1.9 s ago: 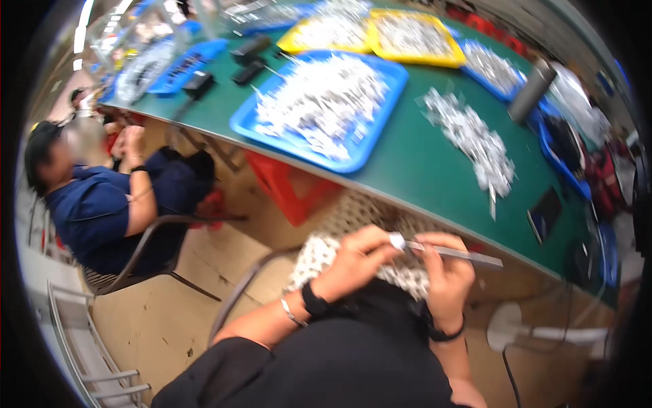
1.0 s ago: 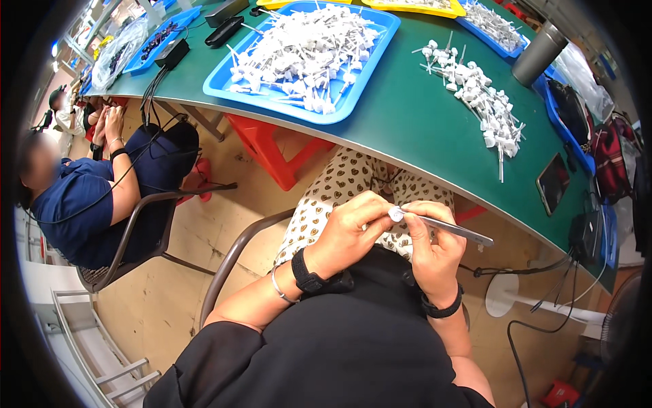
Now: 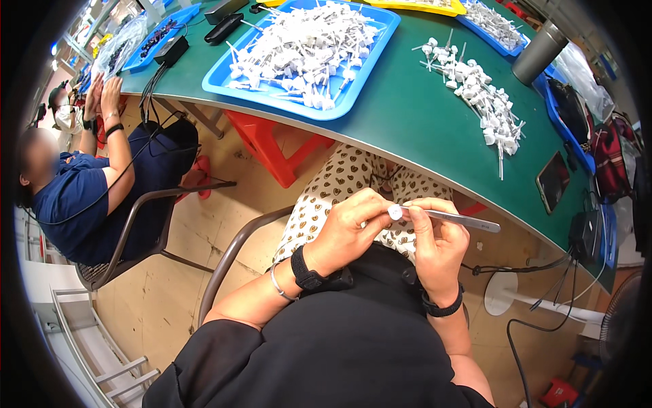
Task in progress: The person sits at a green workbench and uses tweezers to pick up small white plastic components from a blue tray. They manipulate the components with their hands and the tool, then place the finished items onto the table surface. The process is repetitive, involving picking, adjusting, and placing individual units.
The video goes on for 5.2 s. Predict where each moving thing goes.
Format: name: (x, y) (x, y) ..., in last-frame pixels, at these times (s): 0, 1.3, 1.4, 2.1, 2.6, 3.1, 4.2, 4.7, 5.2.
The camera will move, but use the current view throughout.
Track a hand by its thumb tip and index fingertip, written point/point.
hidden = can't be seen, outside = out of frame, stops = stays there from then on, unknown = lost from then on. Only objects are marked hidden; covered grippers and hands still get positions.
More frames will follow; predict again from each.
metal tweezers: (453, 218) (448, 226) (449, 225) (451, 223) (439, 235) (452, 216) (451, 217) (443, 226) (437, 226)
right hand: (412, 208)/(413, 205) (406, 212)/(408, 207) (406, 213)/(409, 207) (406, 213)/(407, 209) (397, 221)/(400, 215) (413, 212)/(416, 200) (412, 211)/(413, 201) (401, 212)/(404, 205) (400, 212)/(403, 205)

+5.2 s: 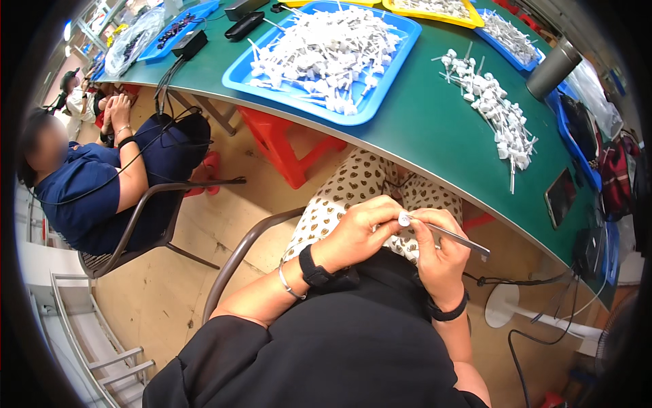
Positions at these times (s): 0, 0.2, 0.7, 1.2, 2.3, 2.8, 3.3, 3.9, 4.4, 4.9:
metal tweezers: (450, 236) (472, 233) (516, 241) (526, 243) (523, 222) (526, 220) (473, 224) (464, 234) (458, 234) (457, 235)
small white plastic component with stem: hidden hidden hidden hidden hidden (456, 152) (401, 204) (405, 219) stops
left hand: (403, 224)/(409, 216) (401, 213)/(408, 203) (320, 36)/(310, 5) (516, 166)/(517, 162) (484, 69)/(475, 63) (460, 171)/(445, 163) (404, 214)/(412, 208) (403, 223)/(407, 216) stops
right hand: (415, 219)/(418, 213) (441, 221)/(444, 212) (494, 227)/(496, 214) (514, 234)/(510, 219) (512, 210)/(502, 198) (510, 207)/(500, 197) (450, 217)/(449, 207) (425, 224)/(429, 217) (418, 222)/(420, 217) (418, 221)/(419, 216)

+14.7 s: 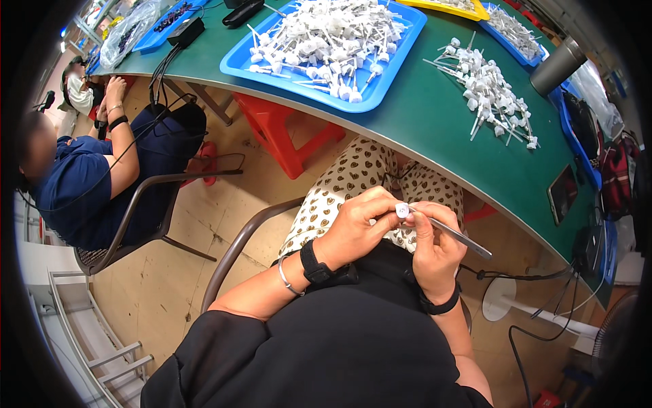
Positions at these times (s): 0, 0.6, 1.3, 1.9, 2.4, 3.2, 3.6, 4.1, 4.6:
metal tweezers: (451, 233) (466, 236) (500, 241) (514, 229) (474, 228) (464, 232) (466, 227) (518, 216) (477, 201)
small white plastic component with stem: hidden hidden hidden (451, 147) (411, 211) (410, 213) (409, 212) (390, 187) (379, 192)
left hand: (401, 216)/(406, 209) (398, 202)/(405, 196) (484, 116)/(466, 108) (450, 162)/(455, 153) (411, 219)/(416, 211) (408, 220)/(413, 211) (406, 217)/(411, 210) (397, 200)/(398, 195) (391, 204)/(398, 205)
right hand: (417, 214)/(417, 208) (430, 218)/(440, 208) (463, 223)/(475, 210) (496, 218)/(495, 203) (444, 216)/(447, 206) (424, 215)/(429, 210) (431, 212)/(433, 208) (506, 206)/(498, 193) (452, 207)/(438, 199)

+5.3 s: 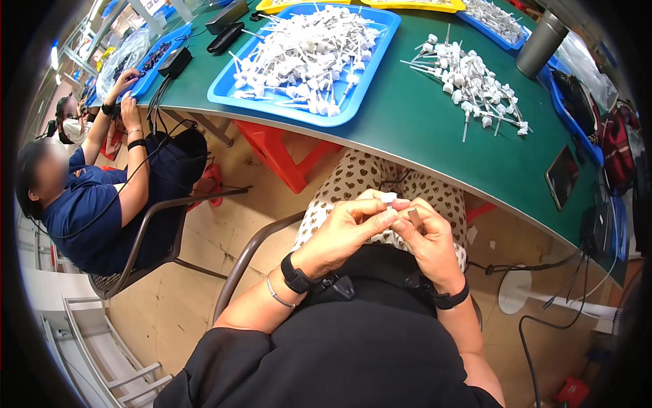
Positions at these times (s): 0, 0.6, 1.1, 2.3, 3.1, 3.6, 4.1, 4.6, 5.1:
metal tweezers: (416, 219) (419, 209) (415, 204) (451, 208) (457, 205) (456, 218) stops
small white plastic component with stem: (389, 199) (386, 193) (387, 202) (392, 210) (379, 202) (397, 216) stops
left hand: (393, 215)/(405, 206) (389, 210)/(397, 201) (376, 192)/(395, 202) (395, 217)/(396, 209) (385, 213)/(392, 205) (397, 222)/(400, 212) stops
right hand: (392, 224)/(389, 214) (402, 212)/(391, 206) (397, 217)/(390, 223) (432, 211)/(417, 206) (445, 208)/(445, 195) (428, 216)/(434, 206) stops

